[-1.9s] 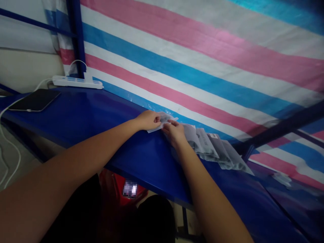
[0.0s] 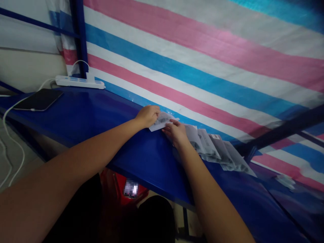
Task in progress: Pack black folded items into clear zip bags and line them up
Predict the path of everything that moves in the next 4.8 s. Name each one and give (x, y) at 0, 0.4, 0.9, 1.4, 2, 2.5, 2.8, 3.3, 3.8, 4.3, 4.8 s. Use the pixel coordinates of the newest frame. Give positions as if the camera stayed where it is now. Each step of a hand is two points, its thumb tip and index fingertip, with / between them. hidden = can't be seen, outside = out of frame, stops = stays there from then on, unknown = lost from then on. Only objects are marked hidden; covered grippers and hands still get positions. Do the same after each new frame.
left hand: (156, 115)/(156, 120) (155, 114)/(156, 118) (155, 113)/(155, 118) (155, 114)/(155, 119) (156, 116)/(157, 120) (156, 114)/(162, 113) (155, 114)/(162, 114) (155, 115)/(161, 115) (154, 117)/(161, 117) (157, 119)/(159, 124) (157, 117)/(156, 122)

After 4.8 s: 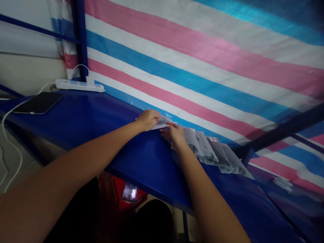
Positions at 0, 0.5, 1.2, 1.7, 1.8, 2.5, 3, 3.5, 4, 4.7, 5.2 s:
frosted clear zip bag: (160, 123) (160, 122) (161, 122) (160, 121) (154, 121) (153, 120) (161, 119) (162, 121) (162, 122) (161, 126) (160, 128)
black folded cloth item: (161, 123) (161, 122) (161, 122) hidden hidden hidden (161, 123) (163, 126) (162, 129) (160, 129) (158, 129)
left hand: (156, 121)/(154, 125) (156, 119)/(154, 123) (156, 120)/(154, 123) (157, 120)/(158, 124) (158, 122)/(161, 123) (160, 126)/(161, 125) (152, 118)/(153, 117) (159, 121)/(158, 120) (157, 123)/(157, 123) (166, 127)/(168, 127) (158, 119)/(152, 122)
right hand: (168, 127)/(166, 123) (168, 127)/(166, 123) (167, 127)/(165, 123) (165, 128)/(162, 124) (163, 127)/(159, 124) (160, 126)/(157, 125) (174, 123)/(173, 123) (174, 124)/(175, 123) (170, 125)/(172, 123) (168, 126)/(166, 130) (163, 124)/(162, 126)

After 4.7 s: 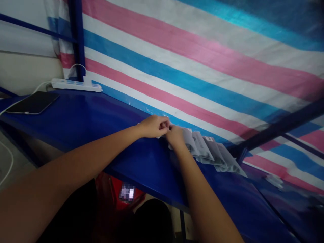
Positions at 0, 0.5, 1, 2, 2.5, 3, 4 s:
frosted clear zip bag: (159, 126) (158, 128) (163, 128) (161, 131) (162, 129) (155, 127) (140, 125)
black folded cloth item: (158, 129) (156, 129) (160, 132) (158, 134) (161, 132) (165, 130) (172, 126)
left hand: (164, 127)/(166, 127) (156, 119)/(150, 122) (164, 119)/(162, 123) (160, 117)/(155, 127) (157, 116)/(152, 125) (151, 114)/(147, 120) (148, 125)/(148, 117)
right hand: (166, 126)/(164, 130) (161, 124)/(160, 126) (163, 122)/(161, 122) (161, 123)/(162, 126) (163, 120)/(161, 120) unknown

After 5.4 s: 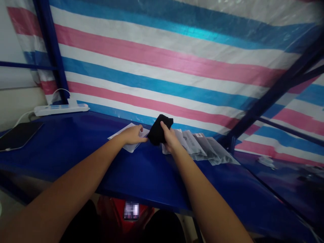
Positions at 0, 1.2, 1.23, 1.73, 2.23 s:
frosted clear zip bag: (130, 136) (135, 122) (135, 122) (142, 120) (150, 128)
black folded cloth item: (159, 130) (154, 139) (154, 140) (155, 144) (154, 143)
left hand: (147, 139)/(143, 133) (147, 123)/(146, 123) (147, 123)/(147, 122) (150, 131)/(154, 129) (150, 133)/(157, 132)
right hand: (161, 122)/(160, 123) (148, 140)/(149, 126) (148, 140)/(149, 126) (149, 137)/(149, 131) (151, 133)/(149, 131)

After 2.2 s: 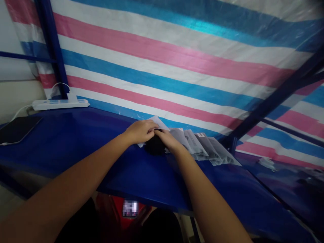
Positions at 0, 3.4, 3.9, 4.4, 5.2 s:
frosted clear zip bag: (152, 126) (162, 133) (159, 132) (156, 132) (156, 130)
black folded cloth item: (155, 142) (160, 133) (157, 134) (154, 134) (154, 130)
right hand: (153, 131)/(150, 129) (162, 124)/(164, 125) unknown

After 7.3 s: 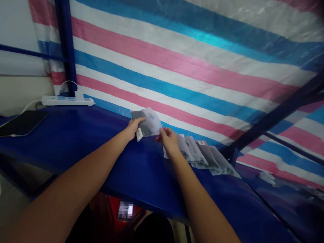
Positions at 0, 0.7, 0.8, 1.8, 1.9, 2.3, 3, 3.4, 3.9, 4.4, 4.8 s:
frosted clear zip bag: (146, 123) (150, 130) (148, 130) (145, 129) (144, 129) (144, 128) (148, 131) (152, 131) stops
black folded cloth item: (145, 124) (152, 133) (150, 133) (145, 132) (144, 132) (144, 132) (149, 135) (151, 134) stops
left hand: (146, 119)/(144, 117) (154, 131)/(159, 127) (155, 132)/(160, 129) (160, 127)/(162, 126) (160, 127)/(161, 126) (158, 128)/(159, 127) (151, 124)/(152, 124) (143, 120)/(144, 121) (139, 119)/(140, 121) (139, 120)/(141, 118) (138, 118)/(139, 117)
right hand: (160, 128)/(161, 130) (165, 129)/(161, 127) (165, 129)/(160, 127) (161, 128)/(161, 128) (161, 128)/(160, 128) (160, 129)/(158, 129) (163, 128)/(163, 128) (170, 126)/(170, 127) (174, 126)/(174, 127) (174, 127)/(174, 128) (173, 127)/(171, 129)

